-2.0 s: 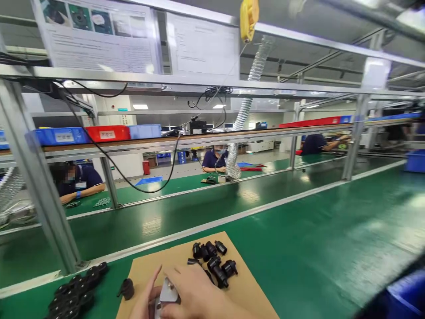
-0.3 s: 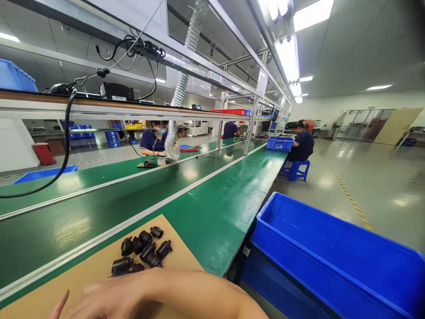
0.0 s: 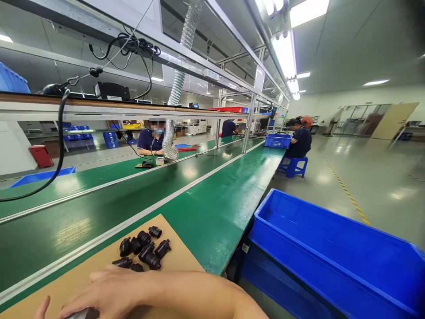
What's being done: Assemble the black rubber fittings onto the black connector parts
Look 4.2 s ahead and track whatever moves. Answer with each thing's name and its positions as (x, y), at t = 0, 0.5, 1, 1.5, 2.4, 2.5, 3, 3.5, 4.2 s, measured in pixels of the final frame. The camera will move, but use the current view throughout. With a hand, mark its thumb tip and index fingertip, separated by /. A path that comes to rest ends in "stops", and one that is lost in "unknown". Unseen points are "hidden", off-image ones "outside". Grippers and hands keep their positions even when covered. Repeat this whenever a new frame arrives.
small metal press block: (82, 315) outside (72, 318) (76, 299) stops
right hand: outside outside outside (94, 286)/(81, 296) (108, 251)/(100, 244) (109, 250)/(104, 239) outside outside outside

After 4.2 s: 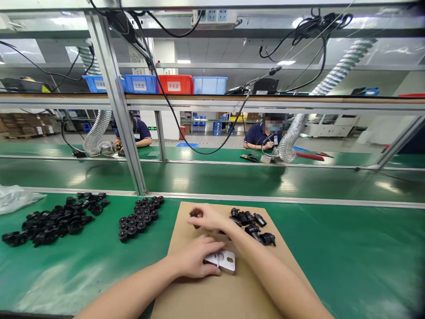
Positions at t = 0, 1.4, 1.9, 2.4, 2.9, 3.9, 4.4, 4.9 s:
small metal press block: (213, 220) (213, 220) (213, 220) (213, 220) (212, 220) (213, 226) (213, 232) (213, 233)
slotted metal fixture plate: (221, 261) (215, 244) (215, 245) (216, 245) (215, 250) (207, 240) stops
black connector with rubber fitting: (196, 217) (216, 238) (216, 233) (216, 234) (214, 244) hidden hidden hidden
left hand: (219, 280)/(229, 246) (216, 256)/(215, 221) (216, 249)/(212, 219) (215, 250)/(213, 220) (214, 263)/(213, 221) (214, 247)/(205, 215) (214, 249)/(204, 213) (217, 250)/(202, 211)
right hand: (189, 223)/(190, 219) (214, 230)/(215, 233) (217, 237)/(213, 227) (218, 237)/(211, 225) (214, 226)/(214, 220) (214, 233)/(212, 219) (213, 244)/(208, 226) (215, 248)/(213, 230)

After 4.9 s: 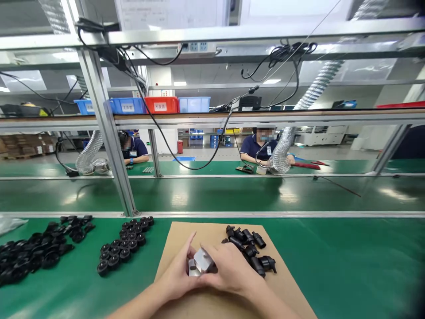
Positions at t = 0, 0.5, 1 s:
left hand: (208, 282)/(193, 233) (208, 284)/(194, 233) (206, 274)/(194, 235)
right hand: (205, 280)/(204, 256) (205, 281)/(205, 257) (197, 265)/(200, 249)

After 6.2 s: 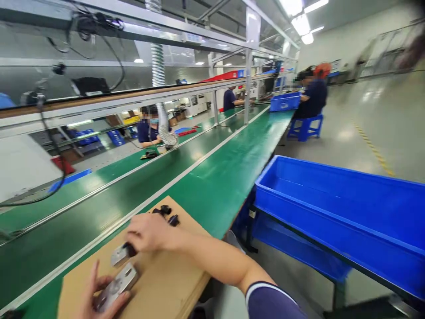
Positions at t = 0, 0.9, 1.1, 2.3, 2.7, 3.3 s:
slotted metal fixture plate: (117, 287) (121, 286) (120, 286) (129, 283) (127, 286) (125, 290)
bunch of assembled black connectors: (164, 215) (138, 215) (131, 203) (152, 186) (155, 182) (155, 182)
left hand: (125, 289)/(97, 262) (120, 303)/(101, 265) (121, 307)/(102, 265) (133, 309)/(122, 260) (123, 300)/(121, 272) outside/(13, 309)
right hand: (124, 242)/(128, 242) (124, 240)/(133, 214) (120, 215)/(127, 199) (119, 199)/(121, 196) (48, 283)/(54, 278) (133, 235)/(133, 231)

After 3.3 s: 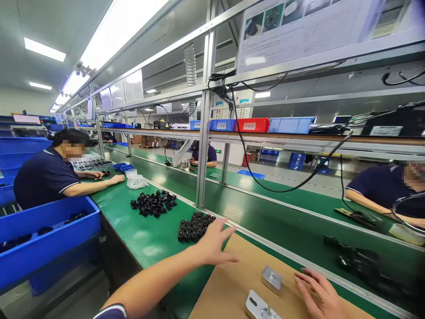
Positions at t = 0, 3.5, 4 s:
bunch of black rubber fittings: (153, 203) (195, 247) (208, 261)
left hand: (234, 264)/(233, 228) (189, 225)/(190, 222) (208, 294)/(208, 249)
right hand: (299, 285)/(296, 277) (302, 298)/(298, 293) (315, 313)/(312, 299)

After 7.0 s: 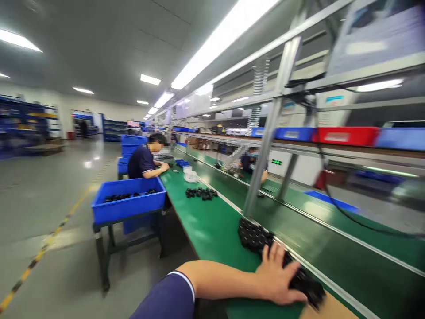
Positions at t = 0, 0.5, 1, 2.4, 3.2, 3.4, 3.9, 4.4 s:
bunch of black rubber fittings: (300, 279) (286, 275) stops
round black connector part: hidden hidden hidden (302, 300) (306, 309) (310, 305) (310, 293) (306, 284)
black rubber fitting: hidden hidden hidden outside outside outside (327, 301) (321, 291)
left hand: (312, 310)/(301, 265) (259, 217)/(258, 219) (252, 236)/(252, 229) (308, 318)/(313, 297) outside/(315, 314) outside/(321, 308) (314, 305)/(319, 293) (313, 297)/(316, 284)

